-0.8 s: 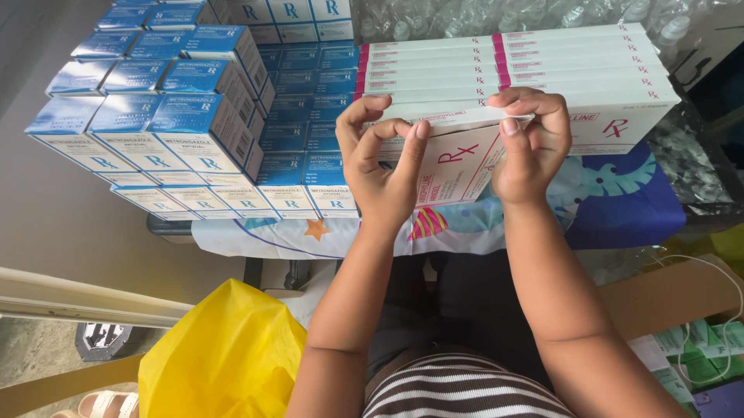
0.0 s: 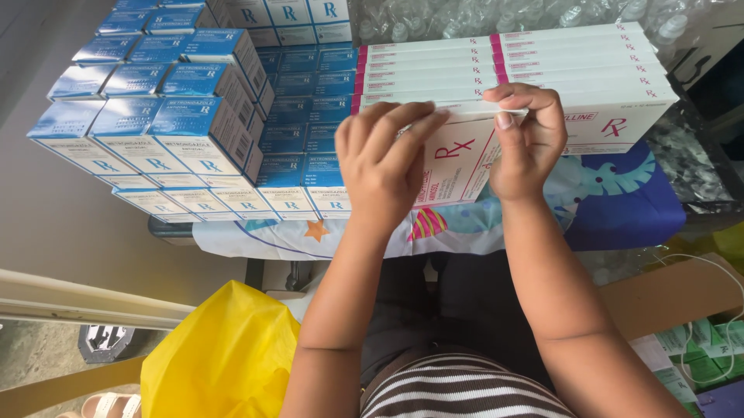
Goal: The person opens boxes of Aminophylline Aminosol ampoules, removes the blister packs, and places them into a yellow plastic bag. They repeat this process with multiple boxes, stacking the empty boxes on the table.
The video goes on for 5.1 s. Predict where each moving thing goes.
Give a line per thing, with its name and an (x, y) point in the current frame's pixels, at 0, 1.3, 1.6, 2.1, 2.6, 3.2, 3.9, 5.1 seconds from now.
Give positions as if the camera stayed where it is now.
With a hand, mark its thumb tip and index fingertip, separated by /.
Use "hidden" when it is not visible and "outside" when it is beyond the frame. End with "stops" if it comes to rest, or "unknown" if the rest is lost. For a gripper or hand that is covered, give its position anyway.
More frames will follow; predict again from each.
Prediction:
white and pink Aminophylline box: (453, 154) (455, 166) (464, 170) (447, 171) (447, 170) (448, 169) (453, 166) (430, 163)
left hand: (424, 132)/(430, 110) (493, 196)/(496, 124) (490, 212)/(521, 138) (494, 218)/(533, 180) (495, 221)/(524, 185) (493, 220)/(522, 181) (491, 221)/(520, 178) (489, 185)/(498, 154)
right hand: (502, 116)/(510, 105) (553, 177)/(551, 162) (553, 186)/(551, 177) (525, 188)/(531, 176) (525, 191)/(528, 179) (523, 189)/(529, 178) (520, 188)/(542, 157) (494, 187)/(510, 157)

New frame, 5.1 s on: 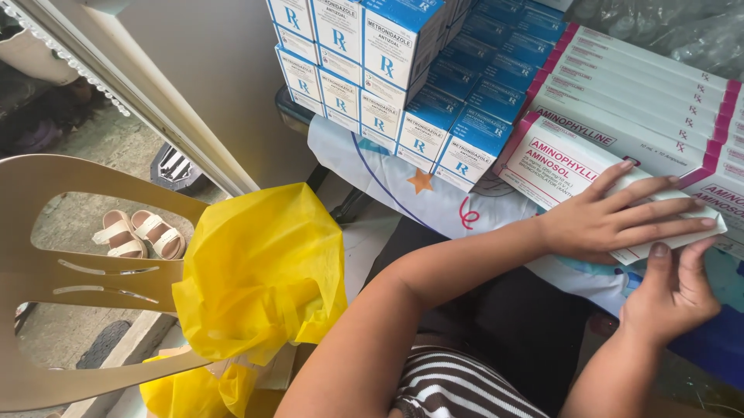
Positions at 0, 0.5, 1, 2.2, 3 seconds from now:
left hand: (654, 243)/(702, 217) (655, 231)/(703, 211) (645, 249)/(699, 213) (667, 238)/(711, 200) (664, 246)/(705, 204)
right hand: (659, 247)/(703, 227) (687, 249)/(694, 244) (701, 252)/(694, 242) (687, 245)/(706, 243) (679, 247)/(719, 232)

